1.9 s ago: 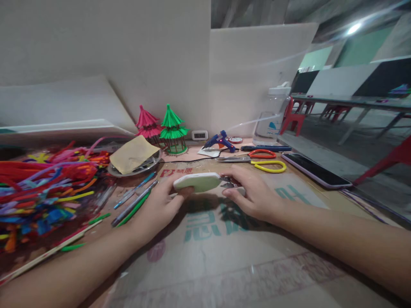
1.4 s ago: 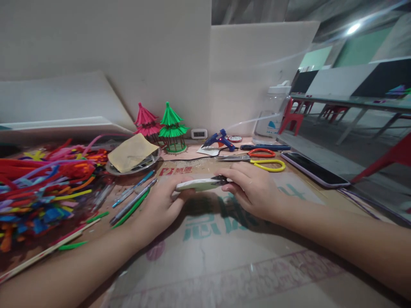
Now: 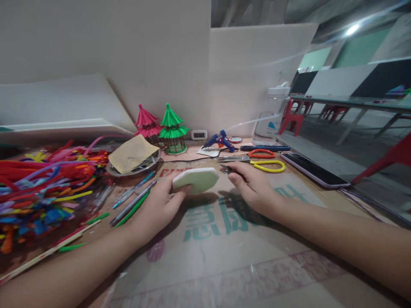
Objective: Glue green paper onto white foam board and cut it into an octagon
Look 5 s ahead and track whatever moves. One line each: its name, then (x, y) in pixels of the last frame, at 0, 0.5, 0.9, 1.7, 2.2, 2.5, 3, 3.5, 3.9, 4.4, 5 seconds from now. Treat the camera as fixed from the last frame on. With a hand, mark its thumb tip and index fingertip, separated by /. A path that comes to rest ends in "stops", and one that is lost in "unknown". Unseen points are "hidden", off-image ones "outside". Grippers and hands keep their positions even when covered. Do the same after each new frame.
green and white foam board octagon: (196, 181) (198, 183) (198, 184) (199, 185) (199, 184) (199, 188) (199, 188) (200, 189) (199, 191) (199, 181) (198, 186)
small utility knife: (227, 171) (223, 180) (224, 184) (224, 183) (225, 181) (222, 186) (218, 187) (221, 187) (219, 189) (225, 173) (227, 186)
left hand: (188, 186)/(191, 179) (186, 186)/(192, 182) (184, 188)/(192, 182) (184, 189)/(193, 183) (183, 189)/(193, 183) (185, 192)/(196, 187) (186, 191)/(197, 187) (186, 193)/(198, 188) (188, 194)/(199, 189) (189, 189)/(194, 182) (192, 190)/(192, 180)
right hand: (228, 174)/(221, 168) (224, 185)/(218, 180) (225, 188)/(215, 183) (224, 187)/(216, 184) (225, 186)/(218, 180) (222, 190)/(214, 185) (222, 188)/(214, 186) (220, 193)/(212, 185) (218, 194)/(211, 189) (226, 177)/(220, 172) (230, 188)/(218, 186)

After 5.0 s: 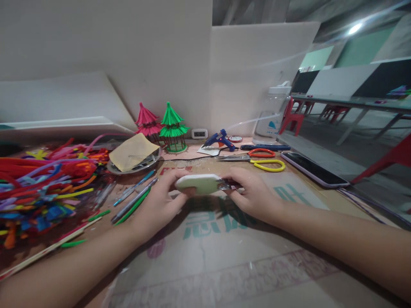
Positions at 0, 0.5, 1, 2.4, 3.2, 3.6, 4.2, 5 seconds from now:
small utility knife: (227, 185) (225, 180) (220, 186) (218, 191) (233, 169) (231, 178) (224, 182) (225, 176)
left hand: (192, 188)/(192, 179) (190, 187)/(192, 185) (192, 191)/(196, 189) (190, 194)/(198, 190) (194, 184)/(192, 177) (192, 188)/(194, 181) stops
right hand: (229, 186)/(218, 184) (223, 186)/(215, 178) (220, 193)/(212, 187) (219, 198)/(209, 190) (224, 173)/(222, 168) (222, 181)/(217, 177) (225, 188)/(215, 180) (227, 179)/(219, 177)

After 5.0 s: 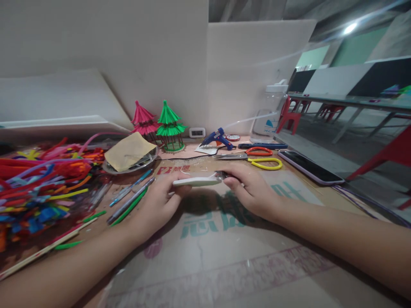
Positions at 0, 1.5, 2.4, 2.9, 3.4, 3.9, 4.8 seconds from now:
small utility knife: (223, 175) (217, 186) (224, 172) (220, 172) (220, 179) (221, 180) (223, 173)
left hand: (186, 187)/(191, 183) (187, 190)/(195, 186) (187, 177)/(186, 170) (180, 179)/(181, 168) (185, 185)/(185, 182) (185, 188)/(186, 186) (187, 187)/(187, 179)
right hand: (224, 178)/(216, 176) (218, 189)/(210, 187) (218, 177)/(216, 177) (222, 172)/(217, 182) (220, 182)/(212, 182) (223, 184)/(212, 181) (223, 176)/(217, 175)

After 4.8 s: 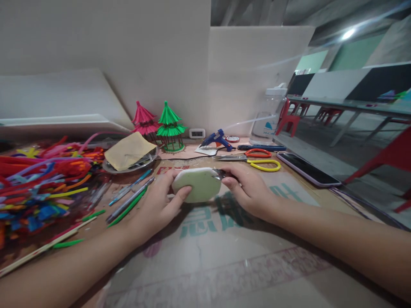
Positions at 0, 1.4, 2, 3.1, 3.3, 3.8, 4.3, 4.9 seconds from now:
small utility knife: (222, 174) (220, 171) (218, 175) (219, 179) (220, 179) (221, 177) (219, 178) (216, 183)
left hand: (187, 187)/(187, 179) (188, 191)/(189, 182) (187, 193)/(192, 186) (184, 186)/(192, 180) (184, 186)/(193, 181) (183, 187)/(192, 181) (185, 187)/(193, 179) (185, 190)/(196, 182)
right hand: (222, 176)/(216, 176) (221, 178)/(217, 173) (221, 178)/(217, 177) (221, 185)/(216, 179) (221, 186)/(216, 180) (223, 180)/(218, 178) (222, 183)/(216, 178) (218, 188)/(212, 182)

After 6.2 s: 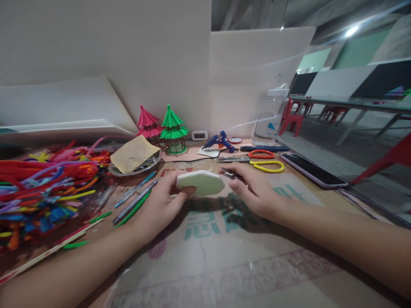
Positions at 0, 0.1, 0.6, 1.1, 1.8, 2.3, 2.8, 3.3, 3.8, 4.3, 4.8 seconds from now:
small utility knife: (230, 175) (228, 173) (219, 187) (217, 187) (223, 179) (222, 181) (221, 181) (219, 183) (223, 178) (231, 179) (222, 184)
left hand: (192, 187)/(191, 181) (192, 190)/(191, 187) (191, 195)/(195, 192) (191, 195)/(194, 192) (191, 189)/(194, 185) (191, 193)/(195, 186) (191, 193)/(196, 186) (191, 196)/(198, 189) (192, 194)/(197, 187) (192, 187)/(195, 181) (184, 193)/(197, 182)
right hand: (226, 180)/(218, 174) (228, 177)/(216, 171) (221, 195)/(212, 187) (219, 190)/(211, 189) (224, 186)/(215, 178) (223, 188)/(214, 178) (224, 185)/(215, 181) (221, 189)/(213, 180) (224, 181)/(215, 177) (221, 183)/(216, 178) (222, 188)/(213, 182)

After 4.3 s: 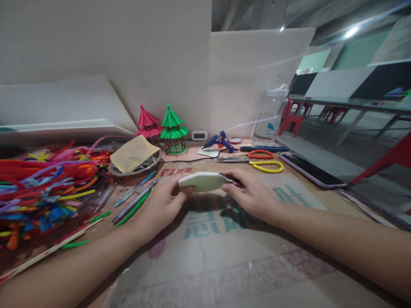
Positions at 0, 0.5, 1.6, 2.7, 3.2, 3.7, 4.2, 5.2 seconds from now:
small utility knife: (231, 179) (222, 183) (221, 182) (216, 187) (221, 182) (220, 187) (223, 177) (224, 183)
left hand: (192, 187)/(195, 181) (183, 193)/(196, 182) (183, 192)/(195, 180) (190, 193)/(202, 187) (189, 192)/(199, 184) (187, 193)/(199, 186) (188, 190)/(197, 182) (184, 191)/(198, 183)
right hand: (221, 183)/(215, 178) (222, 187)/(213, 182) (222, 187)/(215, 179) (219, 191)/(211, 187) (221, 187)/(215, 183) (220, 189)/(213, 188) (224, 179)/(218, 177) (222, 188)/(215, 181)

